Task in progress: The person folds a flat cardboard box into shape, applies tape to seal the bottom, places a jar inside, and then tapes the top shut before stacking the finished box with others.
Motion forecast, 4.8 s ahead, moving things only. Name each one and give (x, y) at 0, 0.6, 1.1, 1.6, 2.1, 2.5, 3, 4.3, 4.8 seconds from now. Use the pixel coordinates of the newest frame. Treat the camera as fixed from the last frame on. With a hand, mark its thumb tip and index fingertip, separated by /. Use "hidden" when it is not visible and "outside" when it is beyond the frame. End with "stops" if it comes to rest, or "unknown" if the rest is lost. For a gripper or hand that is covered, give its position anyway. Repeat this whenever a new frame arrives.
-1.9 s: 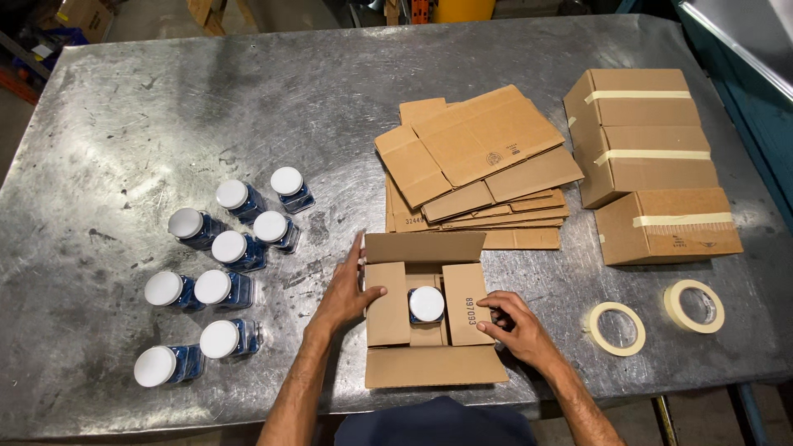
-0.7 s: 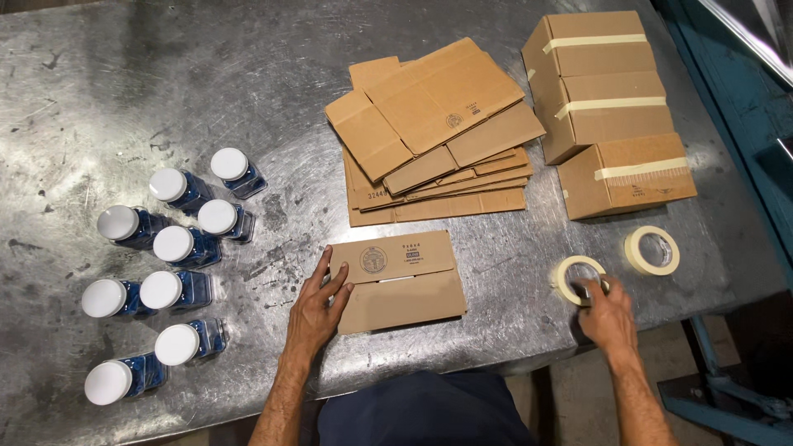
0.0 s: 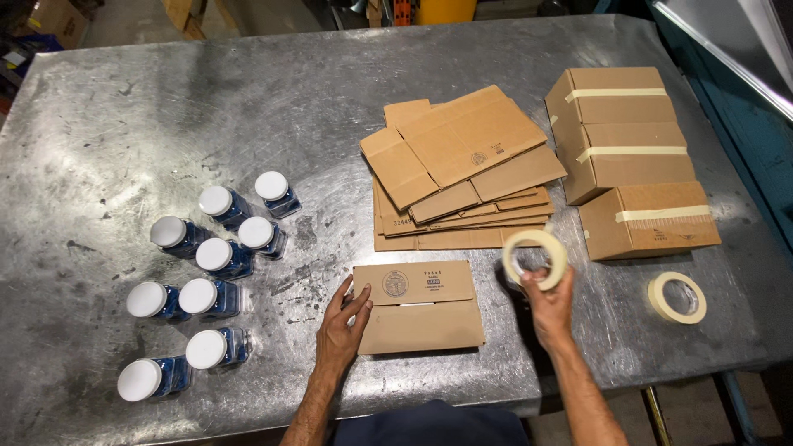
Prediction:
thin masking tape roll: (534, 259) (429, 266) (425, 277) (429, 289) (431, 295) (410, 295) (417, 295) (466, 297) (509, 301)
left hand: (369, 307)/(371, 289) (371, 304)/(371, 287) (396, 274)/(390, 274) (386, 283)/(391, 283) (395, 286)/(400, 288) (323, 300)/(324, 298) (349, 310)/(354, 308) (371, 301)/(355, 302) (373, 301)/(356, 300)
right hand: (527, 278)/(548, 261) (436, 278)/(441, 263) (430, 286)/(432, 268) (422, 308)/(425, 285) (425, 309)/(423, 280) (434, 300)/(433, 297) (451, 297)/(443, 295) (469, 309)/(469, 294) (500, 301)/(493, 298)

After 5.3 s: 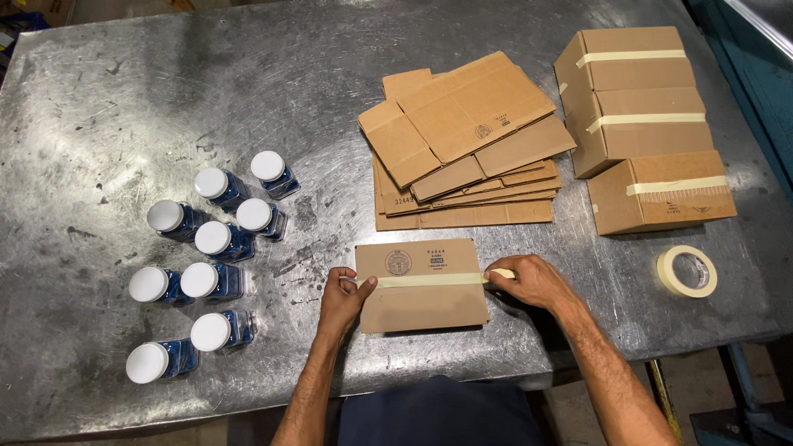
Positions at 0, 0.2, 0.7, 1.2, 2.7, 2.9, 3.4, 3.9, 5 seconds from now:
thin masking tape roll: (504, 276) (504, 278) (501, 276) (510, 279) (528, 274) (534, 265) (619, 283) (615, 292) (602, 295)
left hand: (373, 281)/(355, 278) (379, 284)/(363, 277) (432, 279)/(414, 279) (466, 281)/(455, 286) (485, 272)/(483, 272) (490, 278)/(487, 276) (486, 282)/(481, 234) (484, 274)/(481, 245) (350, 283)/(355, 269)
right hand: (490, 275)/(487, 274) (490, 277)/(486, 274) (487, 276)/(485, 274) (498, 277)/(490, 275) (501, 270)/(502, 276) (515, 264)/(511, 266) (578, 293)/(584, 264) (570, 303)/(579, 280) (480, 292)/(482, 271)

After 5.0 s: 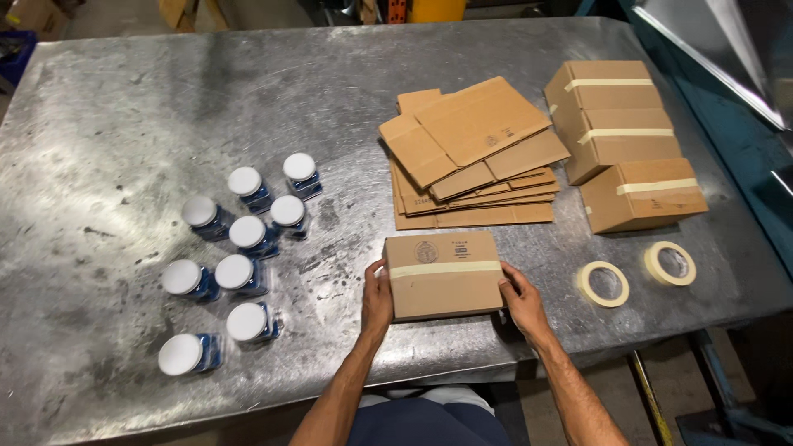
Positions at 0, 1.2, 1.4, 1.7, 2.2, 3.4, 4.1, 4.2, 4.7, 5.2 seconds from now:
small cardboard box with round printed seal: (445, 275) (432, 278) (433, 277) (434, 278) (438, 276) (654, 267) (680, 272) (682, 271) (678, 262) (670, 263)
thick masking tape roll: (669, 263) (661, 264) (622, 266) (566, 274) (543, 273) (543, 273) (543, 273) (543, 273) hidden hidden
left hand: (381, 273)/(384, 262) (393, 286)/(384, 277) (394, 286)/(384, 277) (395, 287)/(385, 279) (389, 285)/(383, 276) (635, 291)/(576, 261) (666, 297)/(622, 265) (671, 295)/(611, 268) (656, 305)/(606, 266) (656, 312)/(608, 264)
right hand: (502, 279)/(501, 262) (647, 278)/(653, 269) (621, 291)/(620, 277) (570, 302)/(565, 286) (541, 289)/(528, 278) (759, 276)/(711, 261) (783, 281)/(734, 271) (789, 276)/(738, 269) outside/(740, 254) (766, 203)/(742, 198)

